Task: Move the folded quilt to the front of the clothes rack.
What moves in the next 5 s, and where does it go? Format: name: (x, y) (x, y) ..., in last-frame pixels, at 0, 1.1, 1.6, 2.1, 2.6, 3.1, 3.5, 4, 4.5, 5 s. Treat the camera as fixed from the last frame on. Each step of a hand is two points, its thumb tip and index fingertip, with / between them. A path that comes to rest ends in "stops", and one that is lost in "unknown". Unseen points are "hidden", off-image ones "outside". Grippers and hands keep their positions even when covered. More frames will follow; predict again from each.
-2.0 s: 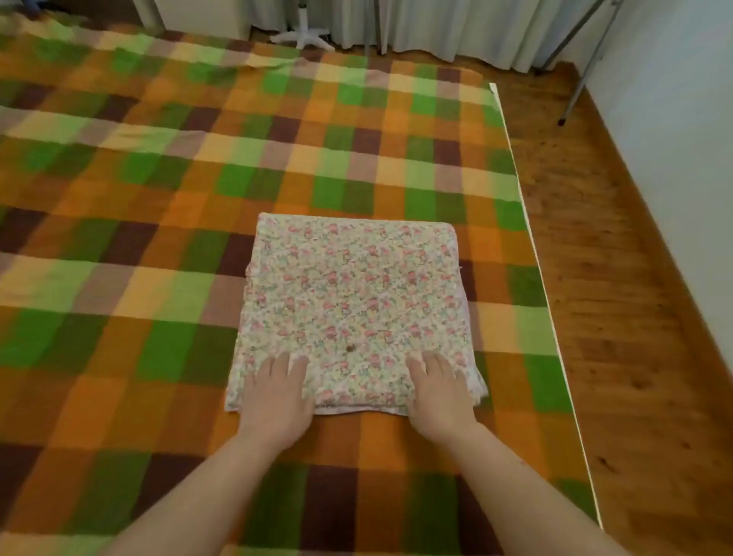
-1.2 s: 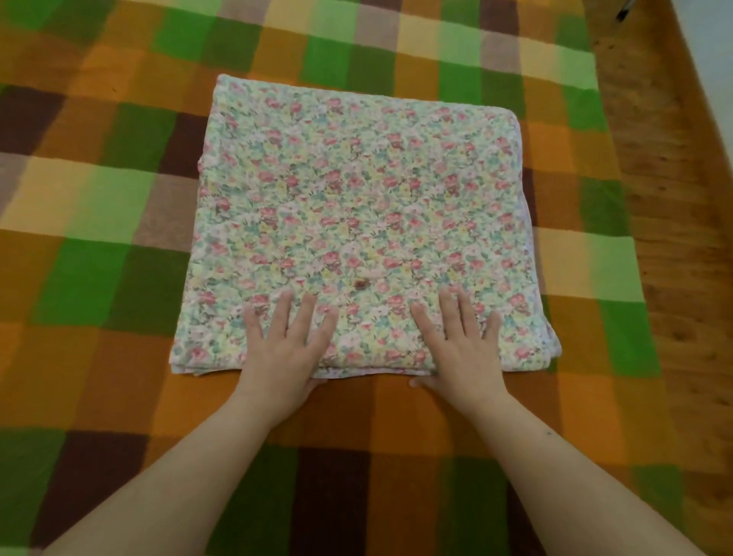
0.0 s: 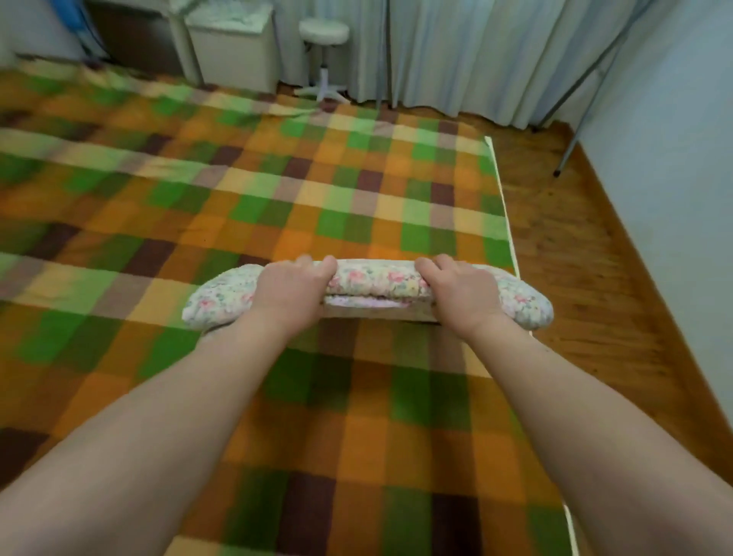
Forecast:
floral quilt: (369, 298) outside outside outside outside outside outside (717, 17) (661, 2) outside

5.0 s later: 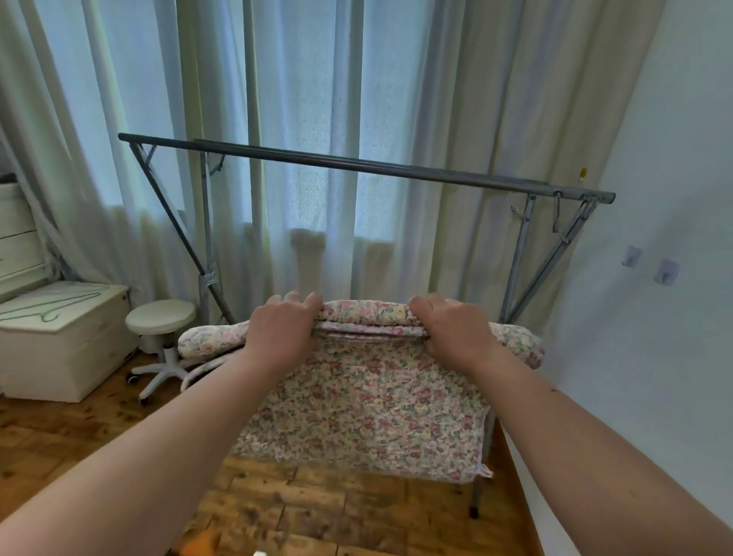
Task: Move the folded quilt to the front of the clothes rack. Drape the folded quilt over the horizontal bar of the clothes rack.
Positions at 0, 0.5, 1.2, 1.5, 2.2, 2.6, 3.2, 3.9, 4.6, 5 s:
floral quilt: (364, 390) (350, 305) (368, 238) (369, 225) (363, 213) (361, 198) (373, 182) (369, 198) (364, 206) (364, 210)
left hand: (305, 325)/(313, 302) (318, 254)/(321, 236) (340, 186)/(327, 173) (344, 180)/(331, 167) (351, 160)/(331, 150) (349, 143)/(332, 130) (360, 105)/(344, 95) (364, 138)/(351, 132) (326, 163)/(310, 152) (311, 163)/(312, 174)
right hand: (434, 330)/(413, 307) (405, 251)/(394, 237) (407, 193)/(402, 178) (398, 188)/(401, 169) (389, 155)/(403, 155) (392, 138)/(407, 135) (405, 106)/(415, 102) (361, 187)/(375, 152) (368, 183)/(375, 165) (368, 183)/(374, 163)

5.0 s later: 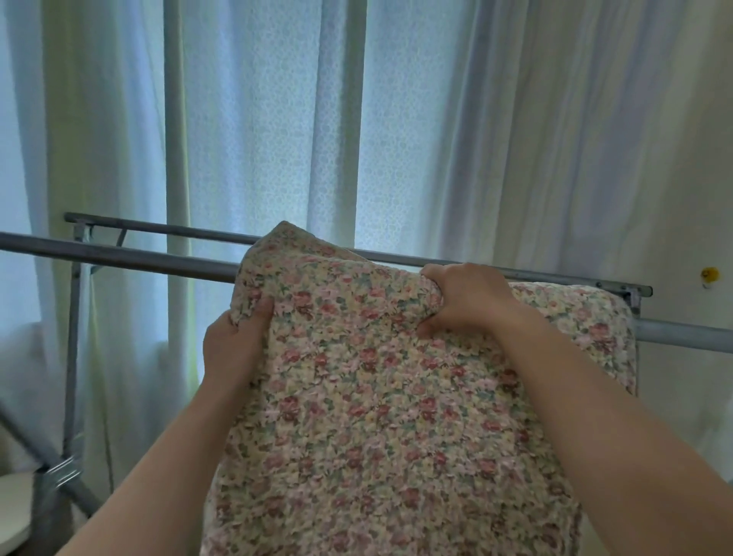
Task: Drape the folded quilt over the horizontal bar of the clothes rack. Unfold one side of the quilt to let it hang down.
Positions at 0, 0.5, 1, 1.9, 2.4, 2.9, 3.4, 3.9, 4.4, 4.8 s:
floral quilt: (407, 407) (399, 381) (383, 393) (380, 390) (408, 337) (399, 381) (406, 397) (400, 409) (406, 409) (423, 380)
left hand: (270, 291)/(272, 312) (299, 208)/(286, 235) (292, 242)/(275, 254) (279, 217)/(264, 234) (280, 184)/(277, 201) (324, 225)/(311, 242) (303, 268)/(270, 254) (285, 288)/(260, 309) (287, 244)/(267, 263) (284, 229)/(269, 233)
right hand: (409, 334)/(415, 283) (417, 319)/(446, 275) (461, 299)/(478, 277) (581, 330)/(585, 330) (595, 230)/(613, 236) (503, 263)/(512, 292) (513, 271)/(520, 297) (554, 307)/(576, 302) (607, 308)/(632, 292) (594, 242)/(601, 235)

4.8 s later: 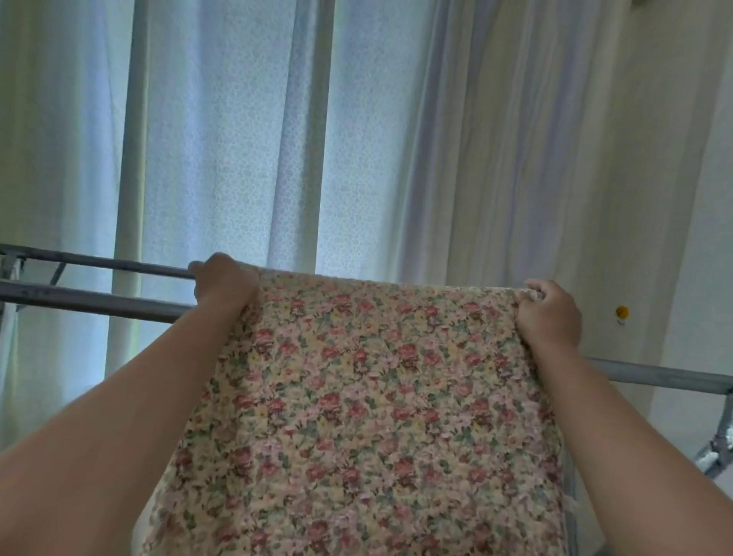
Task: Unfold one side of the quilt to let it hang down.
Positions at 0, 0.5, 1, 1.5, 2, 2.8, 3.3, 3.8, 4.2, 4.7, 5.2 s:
floral quilt: (378, 418) (369, 441) (369, 448) (371, 453) (373, 453) (375, 464) (393, 463) (389, 467) (386, 466) (383, 479) (383, 481)
left hand: (245, 271)/(229, 275) (246, 295)/(241, 289) (243, 329)/(218, 360) (254, 284)/(234, 313) (257, 306)/(202, 328) (265, 351)/(267, 353) (289, 336)/(297, 331) (300, 398)/(295, 388) (318, 382)/(300, 386) (306, 375)/(302, 381) (343, 454)/(390, 409)
right hand: (523, 289)/(529, 282) (517, 328)/(507, 337) (526, 361)/(559, 353) (540, 346)/(560, 339) (539, 348)/(543, 334) (414, 366)/(413, 323) (274, 429)/(309, 426) (328, 403)/(327, 410) (329, 408)/(336, 391) (366, 463)/(362, 399) (392, 454)/(364, 402)

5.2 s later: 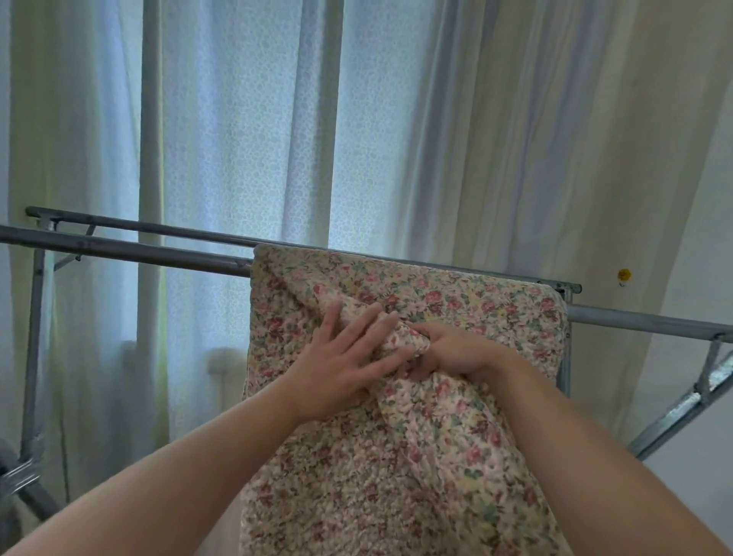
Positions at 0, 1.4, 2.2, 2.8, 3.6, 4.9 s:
floral quilt: (401, 401) (436, 368) (402, 355) (406, 355) (399, 375) (393, 391)
left hand: (366, 381)/(407, 341) (423, 292)/(399, 285) (396, 268)/(364, 289) (363, 236)/(334, 226) (287, 268)/(253, 287) (277, 287)/(259, 310)
right hand: (408, 380)/(383, 339) (523, 242)/(507, 238) (367, 216)/(386, 234) (434, 245)/(421, 225) (385, 273)/(411, 261) (516, 319)/(541, 306)

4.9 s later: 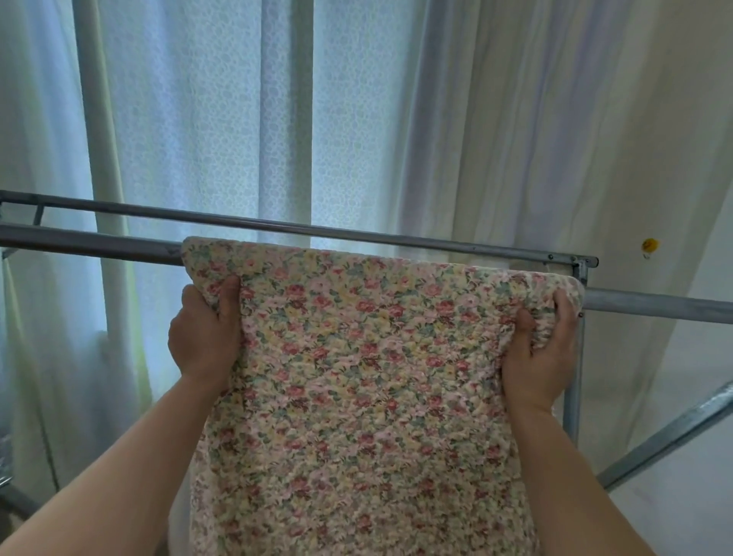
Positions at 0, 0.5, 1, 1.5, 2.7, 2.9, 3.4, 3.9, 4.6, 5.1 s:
floral quilt: (372, 401) (373, 398) (366, 409) (371, 422) (383, 405) (380, 408) (377, 418) (381, 427) (393, 430) (384, 434)
left hand: (228, 277)/(210, 305) (229, 300)/(210, 321) (229, 348)/(208, 366) (246, 361)/(228, 372) (229, 315)/(225, 343) (232, 341)/(223, 368) (205, 237)/(217, 275) (210, 274)/(222, 314) (222, 319)/(232, 351) (231, 277)/(234, 304)
right hand: (526, 308)/(558, 292) (518, 343)/(548, 320) (490, 387)/(515, 369) (501, 382)/(510, 380) (536, 348)/(556, 349) (529, 370)/(547, 371) (584, 290)/(570, 299) (577, 311)/(567, 333) (574, 352)/(569, 377) (559, 325)/(558, 325)

